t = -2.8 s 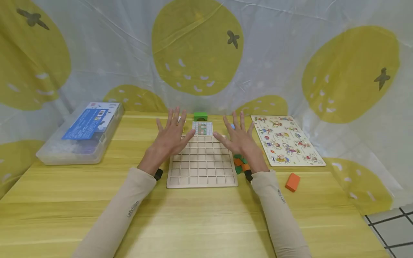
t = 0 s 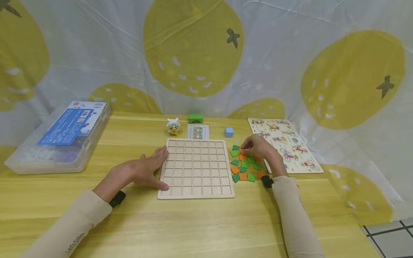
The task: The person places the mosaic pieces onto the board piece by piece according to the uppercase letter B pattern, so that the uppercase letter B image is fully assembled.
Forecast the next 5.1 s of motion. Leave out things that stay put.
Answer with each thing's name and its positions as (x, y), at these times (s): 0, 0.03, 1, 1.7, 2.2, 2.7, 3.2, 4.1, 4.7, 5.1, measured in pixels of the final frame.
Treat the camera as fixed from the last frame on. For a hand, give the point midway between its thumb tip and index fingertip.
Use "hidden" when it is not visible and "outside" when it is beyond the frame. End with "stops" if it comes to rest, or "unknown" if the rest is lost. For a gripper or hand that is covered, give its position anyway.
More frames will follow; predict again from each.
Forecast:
orange square tile: (241, 151) (241, 151) (190, 149) stops
light green square tile: (234, 153) (234, 153) (234, 153) (234, 153) (234, 153) (234, 153) (233, 153) (196, 149) stops
right hand: (237, 153) (237, 153) (186, 147) (208, 137) (232, 151) (231, 154) (231, 155) (194, 148) (192, 151) (193, 152)

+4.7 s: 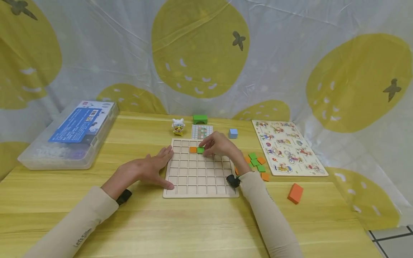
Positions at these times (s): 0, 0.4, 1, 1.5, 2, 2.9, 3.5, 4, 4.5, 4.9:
dark green quarter-circle tile: (238, 150) (238, 150) (238, 150) (238, 150) (235, 151) (211, 152) stops
right hand: (197, 151) (198, 152) (216, 145) (234, 152) (233, 153) (207, 154) (205, 155) (208, 153) (229, 150) (245, 160)

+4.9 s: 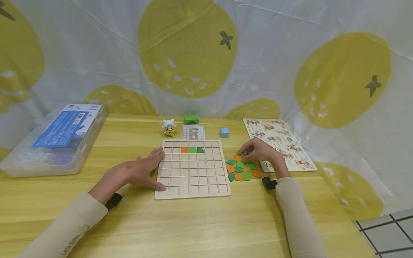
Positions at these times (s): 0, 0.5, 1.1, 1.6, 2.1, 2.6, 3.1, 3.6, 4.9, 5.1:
orange square tile: (238, 158) (237, 160) (218, 153) (201, 156) stops
right hand: (236, 158) (233, 161) (214, 151) (198, 154) (199, 153) (233, 148) (245, 155) (248, 157) (226, 163) (226, 164)

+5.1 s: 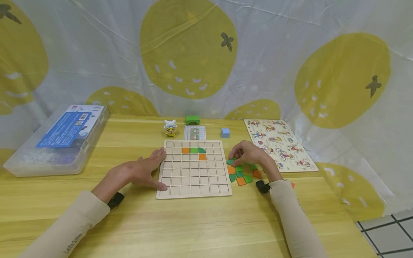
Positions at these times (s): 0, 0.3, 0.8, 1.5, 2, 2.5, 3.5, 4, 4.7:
dark green quarter-circle tile: (230, 162) (231, 160) (203, 166) stops
light green square tile: hidden hidden hidden hidden hidden (237, 158) (236, 154) (197, 163) (194, 164)
right hand: (227, 164) (227, 161) (201, 165) (201, 165) (203, 163) (235, 158) (233, 155) (194, 162) (193, 161)

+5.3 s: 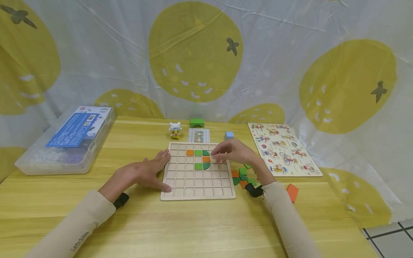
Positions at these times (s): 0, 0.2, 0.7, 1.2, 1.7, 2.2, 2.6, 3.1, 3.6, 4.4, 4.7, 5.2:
orange square tile: (254, 162) (254, 162) (254, 161) (253, 160) (206, 160) (190, 165) stops
right hand: (210, 158) (233, 158) (250, 163) (250, 162) (203, 157) (187, 162) (187, 162) (233, 164) (232, 174) (231, 176) (231, 174) (239, 171)

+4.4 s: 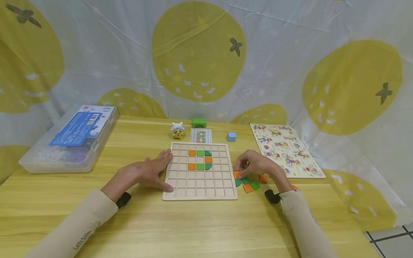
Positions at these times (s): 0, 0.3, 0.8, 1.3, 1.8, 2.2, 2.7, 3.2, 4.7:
light green square tile: (249, 166) (249, 166) (249, 166) (248, 167) (224, 159) (193, 158) stops
right hand: (233, 176) (233, 174) (241, 172) (246, 170) (221, 158) (190, 156) (190, 156) (190, 154) (244, 175)

